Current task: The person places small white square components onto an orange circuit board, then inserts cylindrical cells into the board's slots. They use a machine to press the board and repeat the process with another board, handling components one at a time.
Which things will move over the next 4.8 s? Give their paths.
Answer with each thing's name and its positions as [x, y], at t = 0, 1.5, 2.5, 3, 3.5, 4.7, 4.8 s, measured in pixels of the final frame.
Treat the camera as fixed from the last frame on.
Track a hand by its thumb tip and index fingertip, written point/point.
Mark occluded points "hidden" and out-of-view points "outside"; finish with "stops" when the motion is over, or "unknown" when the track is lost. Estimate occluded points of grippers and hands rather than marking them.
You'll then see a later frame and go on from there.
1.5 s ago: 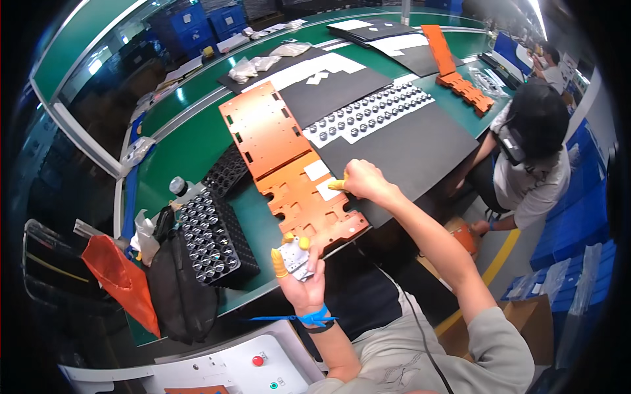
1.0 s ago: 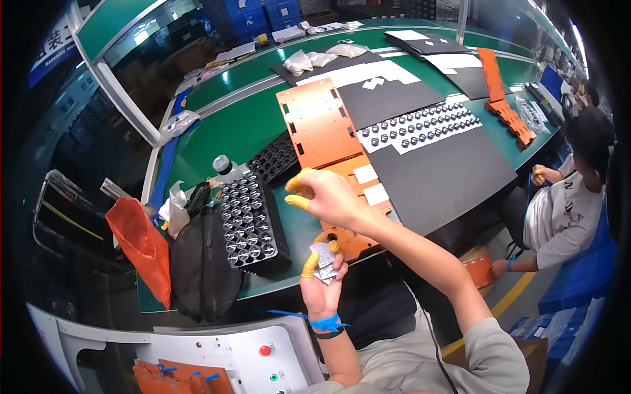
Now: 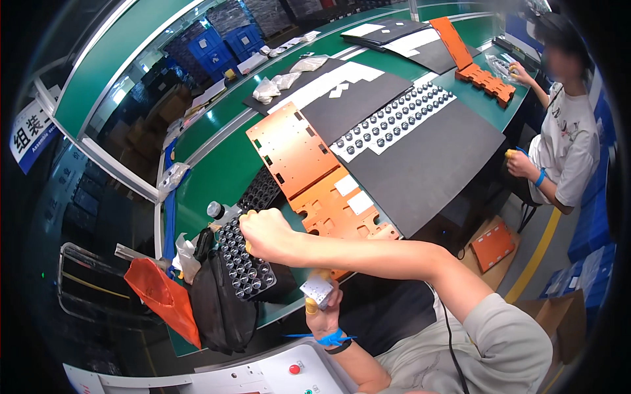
stack of white square plates: [317, 291] [325, 288] [345, 278] [334, 281] [330, 280] hidden hidden
white square plate: hidden [315, 275] [349, 256] [389, 213] [383, 225] stops
black cylindrical cell: hidden [323, 277] [353, 254] [382, 221] hidden hidden hidden
left hand: [305, 301]/[313, 272] [310, 289]/[319, 261] [365, 259]/[338, 248] [341, 259]/[320, 251] [340, 257]/[324, 249] [375, 242]/[373, 227] [377, 245]/[373, 229]
right hand: [256, 239]/[253, 231] [335, 282]/[322, 270] [368, 257]/[353, 244] [393, 213]/[399, 208] [385, 222]/[396, 225] [389, 223]/[403, 223] [385, 224]/[402, 225]

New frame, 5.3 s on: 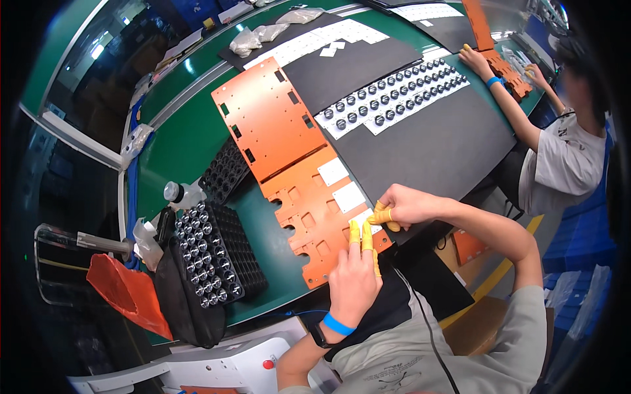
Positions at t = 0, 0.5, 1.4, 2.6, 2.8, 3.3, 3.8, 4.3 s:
stack of white square plates: hidden hidden [317, 327] [309, 308] [310, 312] [323, 307] [321, 306] [332, 295]
white square plate: hidden hidden hidden [308, 294] [314, 293] [325, 285] [333, 288] [343, 278]
black cylindrical cell: hidden hidden hidden [291, 276] [317, 295] [331, 279] [339, 288] [349, 279]
left hand: [370, 262]/[364, 254] [376, 272]/[370, 266] [318, 336]/[316, 301] [298, 308]/[313, 279] [309, 308]/[304, 262] [335, 297]/[306, 259] [354, 295]/[319, 273] [363, 287]/[332, 266]
right hand: [372, 221]/[384, 227] [378, 223]/[386, 231] [308, 213]/[317, 199] [299, 284]/[289, 267] [331, 296]/[311, 284] [343, 284]/[328, 273] [350, 294]/[337, 279] [364, 286]/[349, 271]

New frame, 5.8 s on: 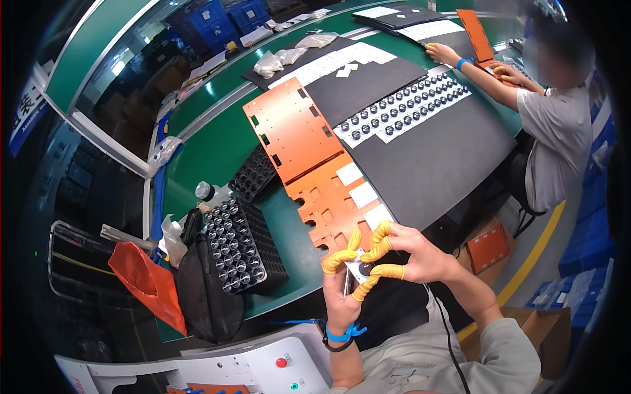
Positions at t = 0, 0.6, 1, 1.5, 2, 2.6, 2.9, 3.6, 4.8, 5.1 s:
stack of white square plates: [347, 283] [343, 285] [341, 286] [338, 288] hidden hidden hidden hidden [326, 304] [322, 315]
white square plate: [361, 267] [358, 280] [374, 279] [366, 265] [311, 215] [297, 200] [300, 199] stops
white square plate: hidden hidden hidden hidden hidden hidden hidden hidden [323, 289] [317, 303]
black cylindrical cell: [366, 268] [357, 278] [367, 276] [361, 263] hidden hidden hidden hidden hidden hidden
black cylindrical cell: hidden hidden hidden hidden hidden hidden hidden hidden [237, 203] [253, 242]
left hand: [379, 278]/[352, 252] [343, 282]/[363, 256] [349, 281]/[371, 255] [368, 266]/[352, 257] [301, 219]/[294, 228] [284, 203]/[282, 214] [290, 199]/[285, 210] [307, 225]/[286, 225] [300, 289]/[330, 272] [292, 298]/[324, 279]
right hand: [376, 277]/[367, 259] [368, 286]/[360, 269] [376, 279]/[372, 262] [369, 270]/[364, 251] [374, 256]/[370, 241] [378, 259]/[372, 247] [377, 262]/[370, 249] [355, 279]/[345, 266] [241, 209]/[250, 200] [255, 250]/[265, 230]

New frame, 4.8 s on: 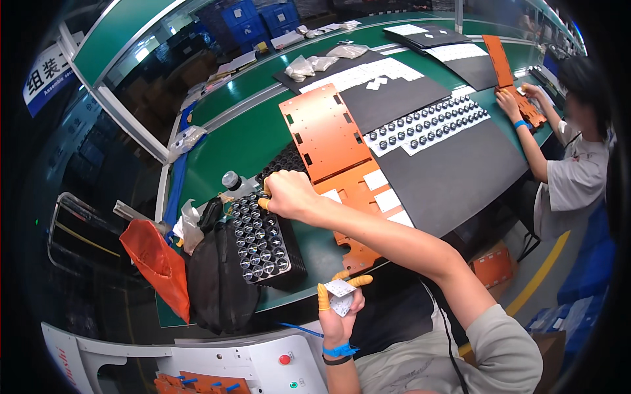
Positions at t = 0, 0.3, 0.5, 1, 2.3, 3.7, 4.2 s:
white square plate: [340, 288] [334, 300] [337, 290] [349, 275] [382, 286] [369, 249] [330, 225]
black cylindrical cell: [264, 196] [283, 233] [335, 259] [356, 271] [381, 286] hidden hidden
left hand: [318, 285]/[348, 272] [310, 293]/[343, 277] [311, 287]/[342, 270] [327, 277]/[347, 253] [346, 281]/[388, 267] [360, 245]/[355, 241] [322, 225]/[316, 232]
right hand: [268, 203]/[278, 195] [285, 240]/[296, 223] [338, 266]/[340, 248] [369, 276]/[355, 260] [385, 295]/[382, 271] [391, 254]/[387, 241] [416, 222]/[410, 214]

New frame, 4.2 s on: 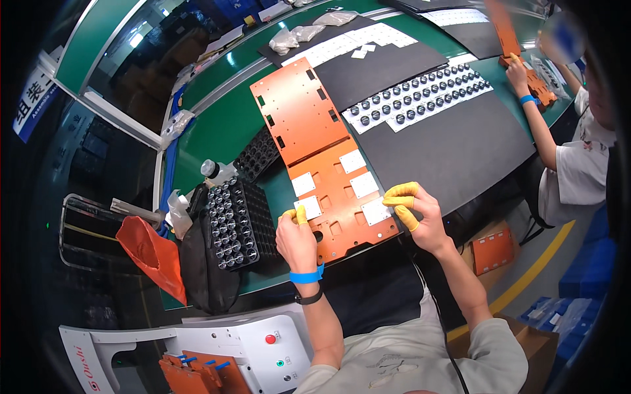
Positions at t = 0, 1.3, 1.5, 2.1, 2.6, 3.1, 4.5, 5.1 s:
black cylindrical cell: hidden hidden hidden hidden hidden [244, 175] [371, 302] [416, 287]
left hand: [298, 209]/[294, 215] [307, 207]/[301, 216] [307, 207]/[302, 217] [310, 208]/[307, 216] [320, 213]/[313, 216] [319, 220]/[313, 218] [294, 233]/[294, 227] [297, 230]/[298, 225]
right hand: [394, 211]/[388, 202] [394, 205]/[390, 203] [395, 207]/[391, 205] [392, 196]/[386, 189] [269, 201]/[268, 180] [241, 182]/[244, 170] [372, 303]/[370, 294] [416, 288]/[414, 281]

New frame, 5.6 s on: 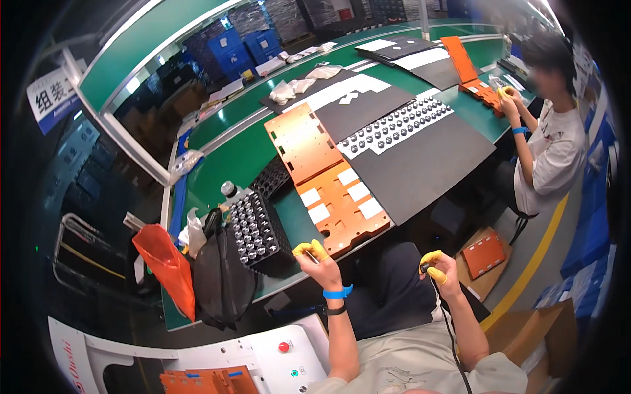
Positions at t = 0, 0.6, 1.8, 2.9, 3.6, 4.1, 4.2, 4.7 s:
stack of white square plates: [311, 256] [332, 284] [331, 280] [345, 255] [329, 240] stops
black cylindrical cell: [425, 268] [347, 277] [334, 284] hidden hidden hidden hidden hidden
left hand: [314, 242]/[313, 247] [315, 274]/[328, 266] [315, 276]/[329, 252] [357, 257]/[338, 243] [322, 240]/[318, 248] [325, 239]/[321, 248] stops
right hand: [427, 270]/[423, 262] [354, 284]/[348, 269] [345, 291]/[330, 278] [361, 250]/[344, 239] [363, 236]/[351, 206] [323, 179]/[313, 164] [316, 157]/[313, 137] [311, 113]/[318, 125]

